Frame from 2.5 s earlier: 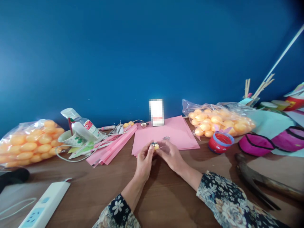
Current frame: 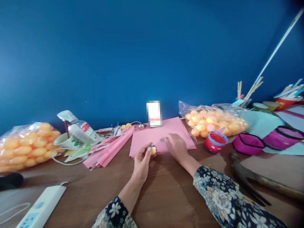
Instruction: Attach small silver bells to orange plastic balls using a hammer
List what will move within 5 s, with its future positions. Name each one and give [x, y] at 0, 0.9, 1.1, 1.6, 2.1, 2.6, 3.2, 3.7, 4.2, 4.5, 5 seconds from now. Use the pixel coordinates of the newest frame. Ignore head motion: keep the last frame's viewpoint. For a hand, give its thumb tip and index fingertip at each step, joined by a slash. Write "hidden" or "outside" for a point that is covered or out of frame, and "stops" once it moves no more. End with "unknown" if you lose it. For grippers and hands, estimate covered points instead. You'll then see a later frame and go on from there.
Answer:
right hand: [167, 138]/[165, 140] [158, 146]/[157, 146] [158, 145]/[156, 145] [158, 146]/[157, 147] [156, 147]/[157, 148] [155, 149]/[155, 150] stops

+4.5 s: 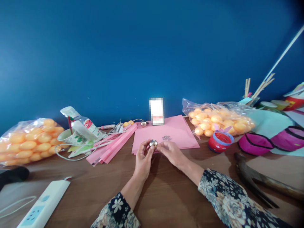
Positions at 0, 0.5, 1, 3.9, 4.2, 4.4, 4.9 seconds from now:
orange ball with silver studs: [153, 144] [153, 145] [154, 144] [158, 149] stops
claw hammer with wooden handle: [268, 182] [268, 182] [268, 182] [198, 174] [185, 169] [186, 168] [182, 168]
left hand: [154, 147]/[151, 140] [154, 147]/[151, 140] [155, 148]/[152, 142] [161, 153]/[156, 143] stops
right hand: [157, 147]/[157, 150] [158, 146]/[158, 150] [157, 146]/[157, 150] [204, 195]/[197, 183] [186, 178]/[183, 177] [186, 175]/[182, 177] [182, 175]/[180, 178]

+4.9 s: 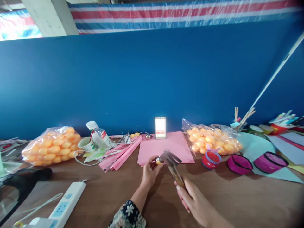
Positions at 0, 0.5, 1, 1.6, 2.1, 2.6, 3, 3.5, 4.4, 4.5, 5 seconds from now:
left hand: [163, 164]/[158, 156] [160, 163]/[156, 155] [157, 161]/[154, 153] [158, 162]/[155, 155] [157, 161]/[156, 153] [158, 162]/[156, 154] [157, 161]/[156, 152] stops

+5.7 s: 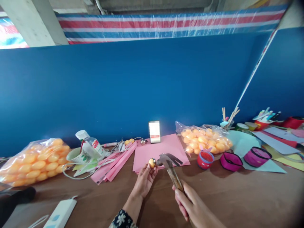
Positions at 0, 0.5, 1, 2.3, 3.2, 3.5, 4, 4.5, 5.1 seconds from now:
claw hammer with wooden handle: [176, 181] [176, 181] [175, 182] [253, 211] [255, 200] [255, 201] stops
right hand: [175, 187]/[176, 195] [176, 187]/[175, 194] [174, 188]/[174, 195] [253, 213]/[246, 201] [252, 202]/[243, 192] [253, 205]/[244, 193] [227, 221]/[220, 208] [167, 181]/[165, 173] [171, 155]/[168, 152]

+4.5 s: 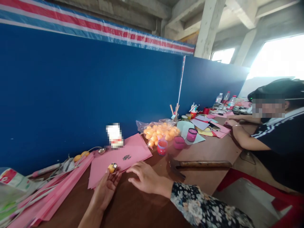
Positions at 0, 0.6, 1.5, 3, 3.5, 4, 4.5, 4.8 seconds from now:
right hand: [129, 179]/[127, 173] [135, 155]/[132, 153] [133, 157]/[131, 158] [130, 160]/[129, 160] [130, 160]/[131, 161] [131, 157]/[131, 158] [131, 157]/[131, 157] [129, 158]/[129, 157]

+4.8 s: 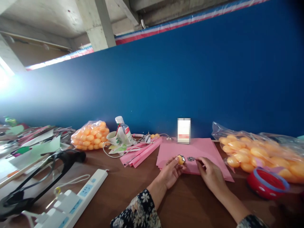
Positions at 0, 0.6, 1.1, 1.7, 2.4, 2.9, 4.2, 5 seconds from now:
right hand: [198, 161]/[196, 160] [197, 163]/[194, 162] [197, 164]/[194, 165] stops

